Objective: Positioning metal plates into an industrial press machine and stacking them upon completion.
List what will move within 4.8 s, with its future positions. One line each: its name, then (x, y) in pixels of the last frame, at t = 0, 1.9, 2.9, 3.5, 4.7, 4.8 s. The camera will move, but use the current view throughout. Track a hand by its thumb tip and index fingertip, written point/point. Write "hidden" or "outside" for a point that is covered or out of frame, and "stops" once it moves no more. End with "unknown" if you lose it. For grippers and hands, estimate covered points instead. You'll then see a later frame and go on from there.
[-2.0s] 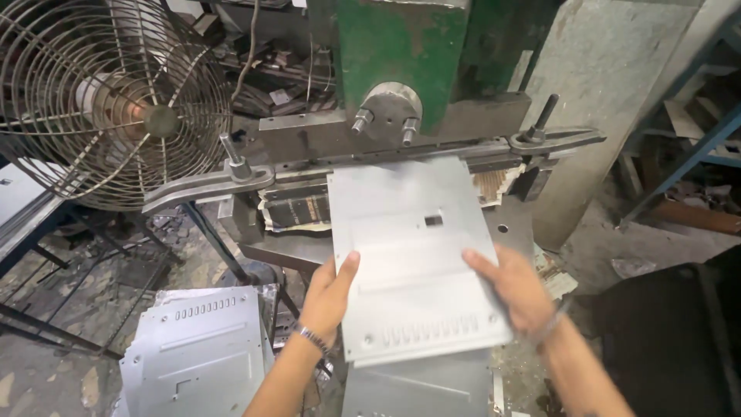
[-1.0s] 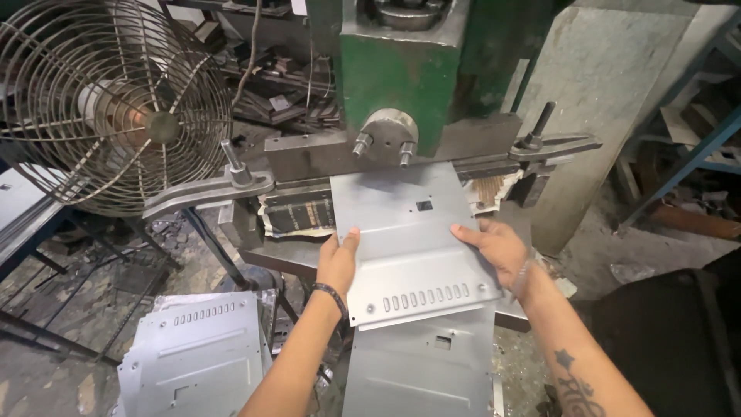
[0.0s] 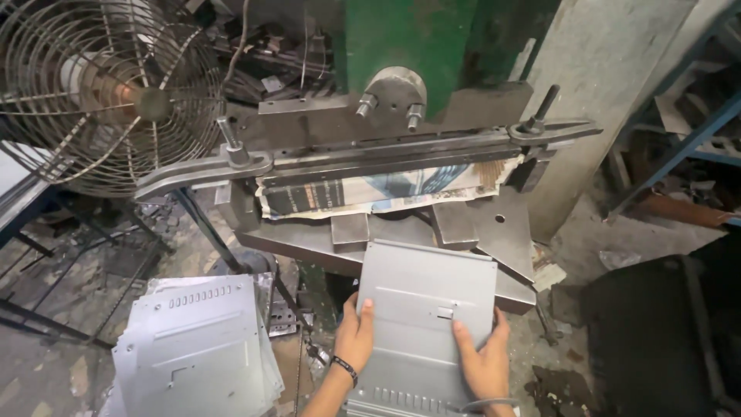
gray vented metal plate: (197, 347) (135, 372) (414, 224) (408, 226) (412, 217) (413, 218)
left hand: (367, 302)/(356, 293) (108, 396)/(96, 326) (359, 219)/(366, 220) (373, 293)/(372, 274) (355, 219)/(362, 232) (354, 219)/(365, 224)
right hand: (455, 328)/(494, 310) (445, 316)/(445, 303) (469, 220)/(465, 228) (479, 239)/(468, 248) (462, 208)/(454, 215) (463, 210)/(456, 215)

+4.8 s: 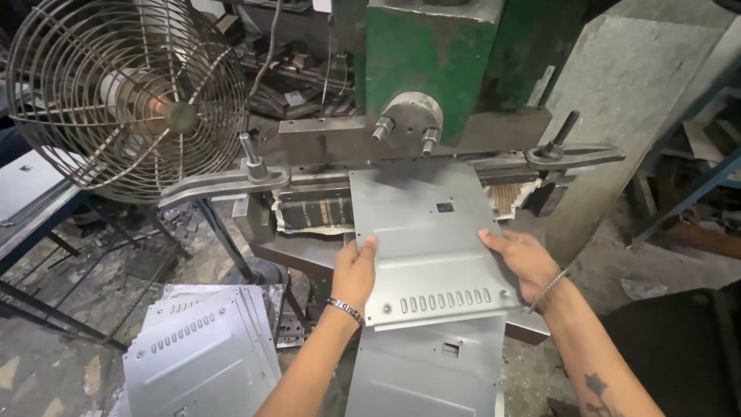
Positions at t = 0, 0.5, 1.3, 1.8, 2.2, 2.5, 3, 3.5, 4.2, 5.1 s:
gray vented metal plate: (431, 241) (434, 240) (427, 354) stops
gray vented metal plate: (201, 365) (201, 365) (201, 365) (200, 359) (245, 334) (272, 319) (428, 241) (442, 237) (403, 328) (422, 306)
left hand: (372, 237)/(382, 242) (372, 235)/(381, 238) (366, 337)/(353, 323) (221, 338)/(190, 327) unknown
right hand: (482, 235)/(474, 239) (482, 232)/(473, 239) (469, 369)/(502, 352) (538, 379)/(563, 373) (520, 369)/(535, 357) (440, 310)/(421, 308) (483, 234)/(482, 241) (485, 234)/(480, 241) outside (483, 300)/(471, 306)

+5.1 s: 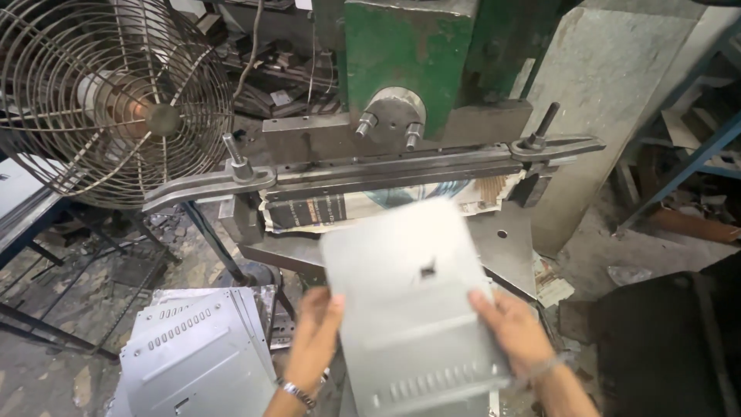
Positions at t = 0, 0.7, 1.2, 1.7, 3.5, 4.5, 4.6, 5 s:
gray vented metal plate: (412, 303) (420, 237) (421, 237) (419, 288) (423, 376) stops
gray vented metal plate: (199, 361) (199, 361) (199, 361) (199, 361) (354, 280) (425, 241) (422, 240) (361, 341)
left hand: (332, 298)/(316, 288) (365, 236)/(376, 235) (366, 234)/(375, 233) (364, 308)/(357, 281) (282, 327)/(280, 328) (377, 268)/(383, 272) (381, 289)/(384, 279) (318, 261)/(312, 270)
right hand: (474, 295)/(462, 301) (472, 220)/(462, 232) (473, 218)/(464, 229) (481, 302)/(478, 293) (443, 296)/(420, 298) (478, 238)/(472, 242) (480, 244)/(475, 248) (465, 368)/(472, 356)

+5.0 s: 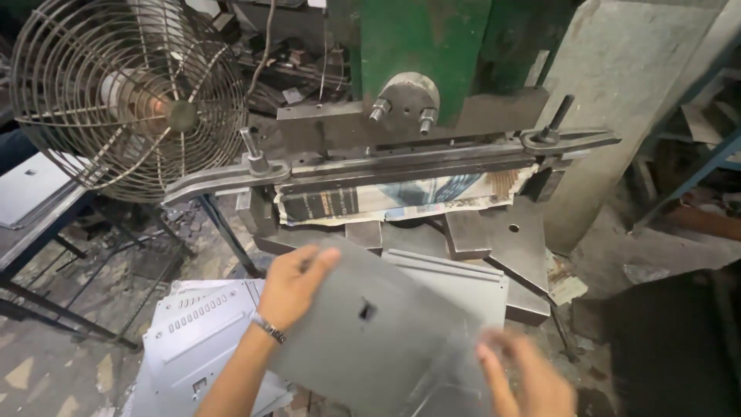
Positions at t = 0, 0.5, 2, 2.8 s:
gray vented metal plate: (373, 330) (420, 309) (424, 257) (426, 346)
left hand: (329, 255)/(324, 264) (367, 263)/(324, 233) (367, 296)/(361, 275) (375, 368)/(350, 339)
right hand: (473, 361)/(481, 349) (467, 320)/(470, 308) (498, 290)/(503, 281) (454, 389)/(502, 369)

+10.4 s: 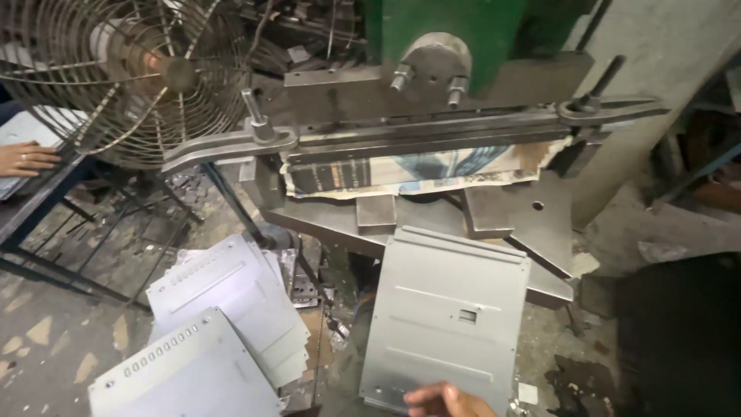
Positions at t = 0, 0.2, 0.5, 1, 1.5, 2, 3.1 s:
gray vented metal plate: (318, 270) (358, 254) (430, 225) (457, 206) (456, 204) (437, 236) (449, 200)
right hand: (456, 384)/(423, 399) (448, 344)/(418, 350) (497, 229)/(482, 236) (518, 197)/(511, 209) (517, 193)/(511, 204) (496, 278)/(499, 291) (506, 201)/(496, 211)

